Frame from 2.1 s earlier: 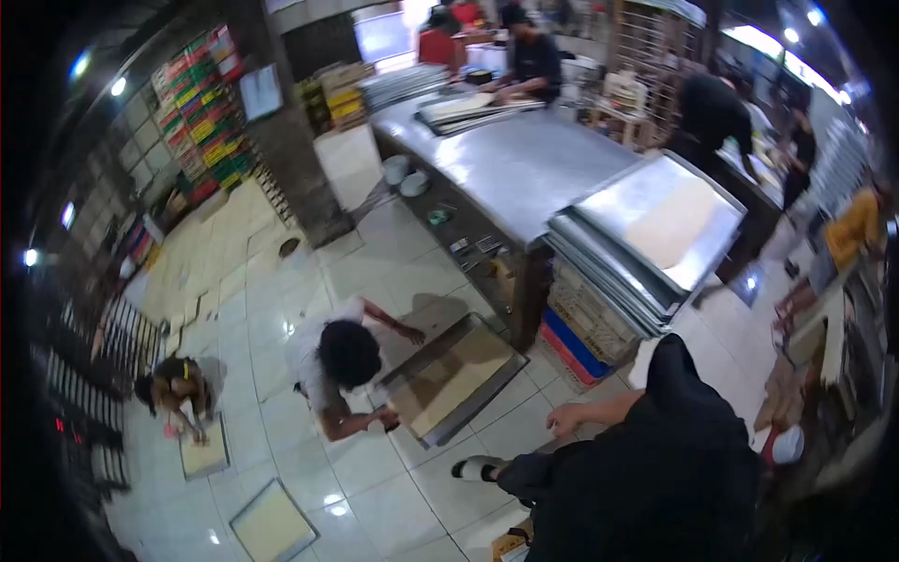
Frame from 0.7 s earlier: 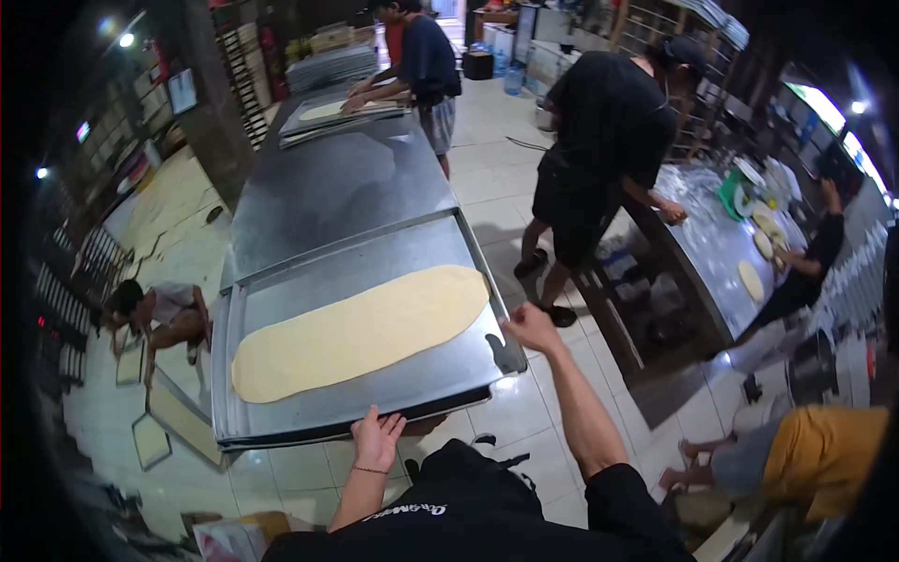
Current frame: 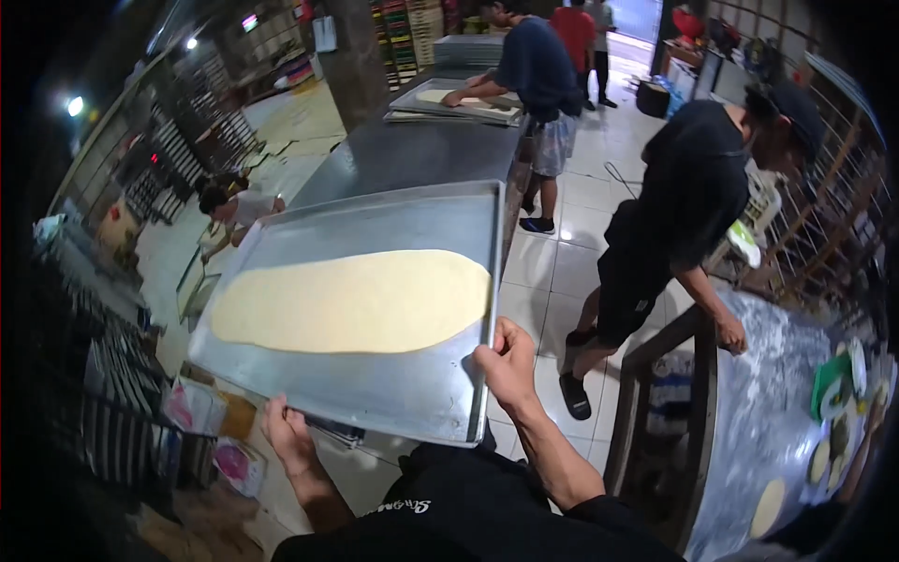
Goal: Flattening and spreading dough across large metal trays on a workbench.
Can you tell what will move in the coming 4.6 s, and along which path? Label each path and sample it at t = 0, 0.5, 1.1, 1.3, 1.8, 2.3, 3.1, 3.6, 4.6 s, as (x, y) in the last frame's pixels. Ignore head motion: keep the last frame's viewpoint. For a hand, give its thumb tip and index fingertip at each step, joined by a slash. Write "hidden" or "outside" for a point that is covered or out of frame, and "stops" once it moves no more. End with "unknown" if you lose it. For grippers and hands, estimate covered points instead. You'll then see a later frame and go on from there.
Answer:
large metal baking tray: (358, 305) (432, 244) (412, 216) (405, 223) stops
pale dough sheet: (354, 302) (434, 232) (407, 210) (404, 198) (404, 198) (406, 242) (402, 234) stops
left hand: (286, 407)/(284, 395) (379, 258)/(381, 259) (426, 207)/(424, 206) (437, 166)/(453, 148) (373, 204)/(371, 211) (336, 226)/(324, 232) (318, 234)/(318, 238) stops
right hand: (487, 354)/(500, 357) (535, 248)/(544, 246) (493, 212)/(489, 216) (475, 182)/(457, 165) (410, 151)/(407, 155) (339, 208)/(340, 205) (349, 176)/(354, 178) (355, 175)/(354, 174) (320, 209)/(316, 212)

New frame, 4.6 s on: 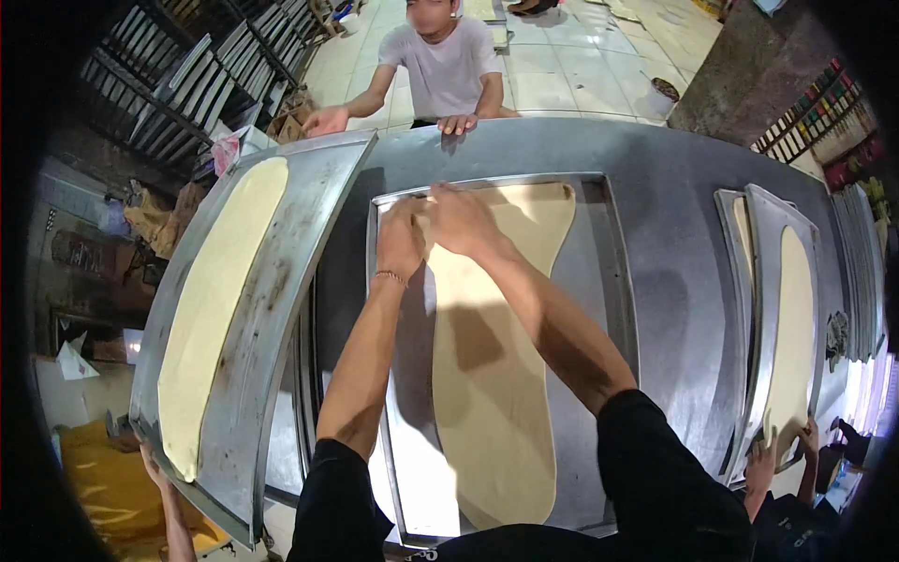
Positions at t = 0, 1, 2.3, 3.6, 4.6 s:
pale dough sheet: (493, 351) (486, 352) (514, 346) (493, 357) (504, 348)
left hand: (416, 221)/(414, 208) (403, 240)/(412, 240) (477, 288)/(461, 290) (399, 293)/(390, 280) (444, 390)/(426, 375)
right hand: (432, 206)/(435, 192) (584, 234)/(579, 255) (551, 298)/(564, 300) (604, 269)/(611, 256) (587, 391)/(593, 386)

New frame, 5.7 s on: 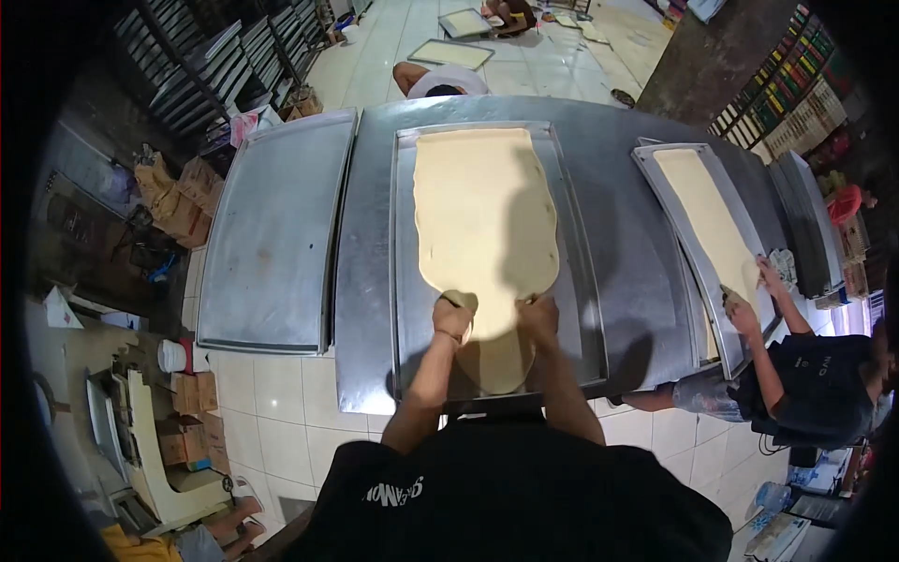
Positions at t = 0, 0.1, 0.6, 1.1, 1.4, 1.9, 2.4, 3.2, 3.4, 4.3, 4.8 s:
left hand: (473, 300)/(468, 301) (473, 290)/(467, 296) (453, 330)/(449, 332) (479, 332)/(471, 336) (472, 329)/(459, 335) (429, 364)/(412, 368) (414, 384)/(402, 379) (420, 359)/(410, 354) (428, 309)/(416, 307) (415, 301)/(413, 306) (431, 319)/(409, 317)
right hand: (529, 305)/(547, 303) (526, 308)/(529, 302) (555, 331)/(573, 330) (524, 341)/(528, 350) (525, 339)/(526, 353) (576, 353)/(587, 362) (581, 372)/(587, 365) (455, 381)/(460, 364) (519, 275)/(527, 283) (556, 293)/(559, 297) (576, 325)/(587, 319)

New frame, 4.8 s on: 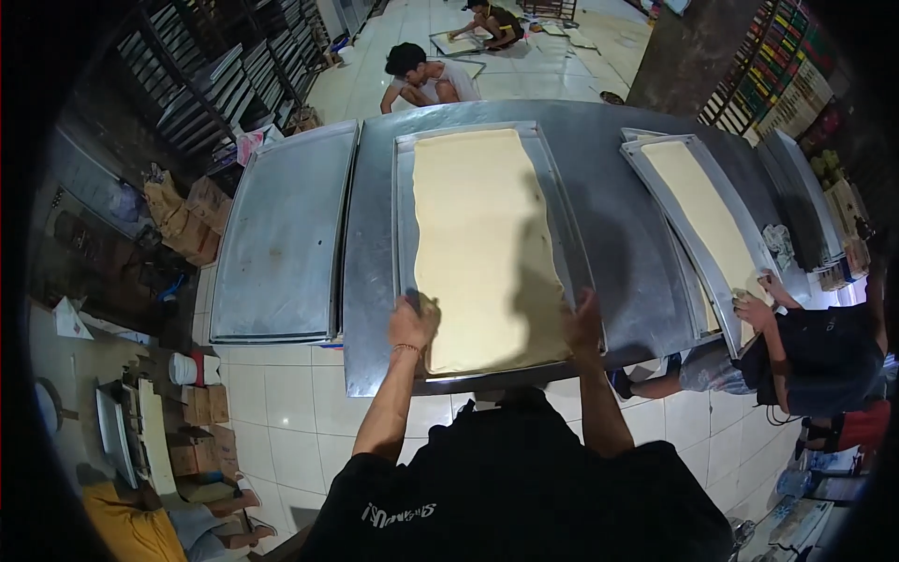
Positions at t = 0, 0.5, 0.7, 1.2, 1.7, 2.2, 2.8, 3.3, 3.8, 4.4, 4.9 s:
large metal baking tray: (492, 243) (496, 270) (513, 284) (484, 306) stops
pale dough sheet: (485, 247) (495, 270) (511, 290) (500, 301) (494, 301) (484, 304) (483, 304) (482, 301) (479, 300) (473, 299) (481, 301)
left hand: (430, 307)/(410, 307) (505, 379)/(505, 391) (566, 367)/(553, 373) (570, 235)/(565, 224) (546, 230)/(542, 223) (525, 234)/(522, 226) (492, 240)/(494, 233) (457, 239)/(457, 232) (422, 245)/(421, 234) (357, 350)/(350, 333) (345, 392)/(344, 391)
right hand: (568, 302)/(579, 296) (628, 305)/(633, 312) (651, 267)/(651, 261) (584, 245)/(590, 224) (567, 247)/(571, 224) (543, 252)/(547, 229) (504, 259)/(507, 234) unknown

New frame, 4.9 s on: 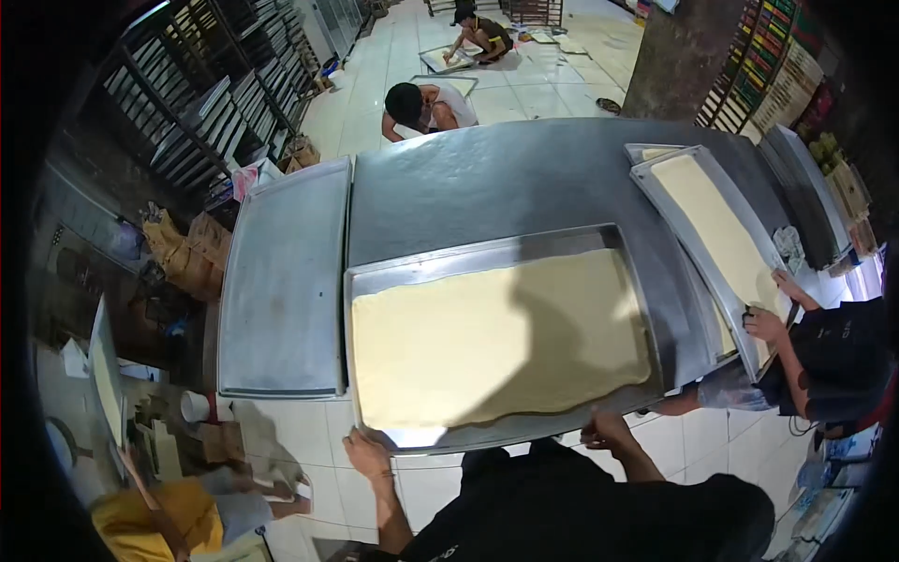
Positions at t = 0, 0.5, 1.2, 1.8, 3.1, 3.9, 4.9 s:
large metal baking tray: (499, 337) (521, 271) (536, 322) (536, 337) (536, 337) (542, 327) (537, 316)
pale dough sheet: (499, 343) (529, 277) (539, 321) (540, 342) (533, 339) (541, 335) (538, 317)
left hand: (362, 436)/(361, 433) (609, 434)/(605, 437) (472, 324)/(473, 318) (640, 315)/(646, 306) (529, 251)/(532, 243) (453, 223)/(455, 208) (376, 349)/(366, 338)
right hand: (586, 415)/(580, 427) (550, 289)/(548, 275) (595, 380)/(599, 367) (650, 325)/(663, 307) (543, 271)/(560, 254) (473, 260)/(487, 235) (507, 267)/(507, 247)

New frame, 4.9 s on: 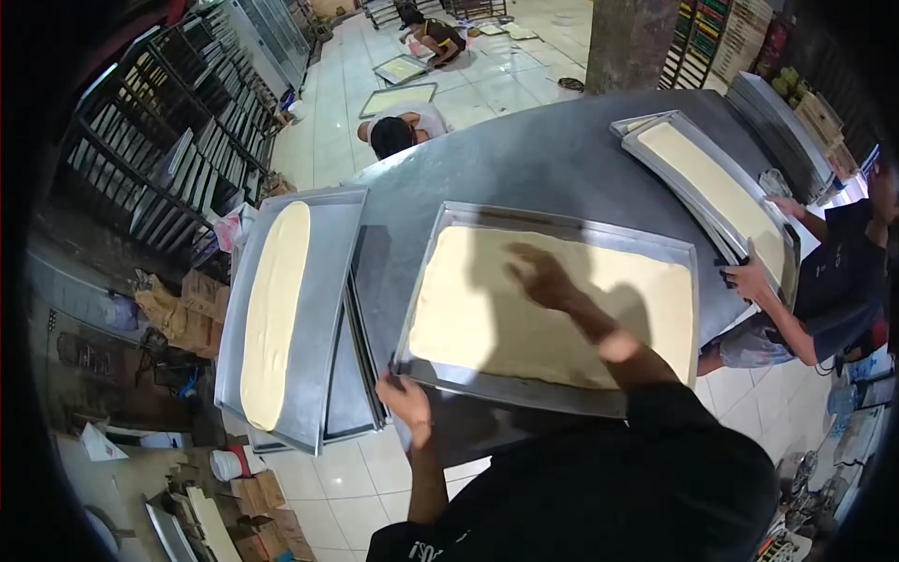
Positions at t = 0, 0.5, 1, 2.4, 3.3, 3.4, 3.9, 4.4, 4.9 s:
large metal baking tray: (551, 309) (533, 316) (509, 269) (462, 261) stops
pale dough sheet: (551, 309) (533, 315) (513, 255) (474, 249) (474, 249) (474, 249) (474, 249) hidden hidden
large metal baking tray: (291, 318) (291, 318) (291, 318) (314, 348) (300, 396) (305, 393) (321, 379) stops
long oval pale dough sheet: (274, 315) (274, 315) (274, 315) (285, 369) (281, 405) (287, 398) (302, 385) stops
left hand: (402, 377)/(389, 369) (511, 397)/(503, 395) (431, 460)/(429, 451) (301, 524)/(292, 511) (258, 513)/(259, 504) (257, 507)/(258, 498) (278, 496)/(281, 486) (286, 495)/(288, 484) (286, 495)/(288, 484)
right hand: (515, 269)/(511, 249) (658, 390)/(655, 382) (558, 389)/(562, 368) (414, 411)/(400, 379) (353, 459)/(343, 452) (356, 452)/(350, 448) (369, 435)/(375, 444) (372, 434)/(381, 441) (372, 434)/(382, 439)

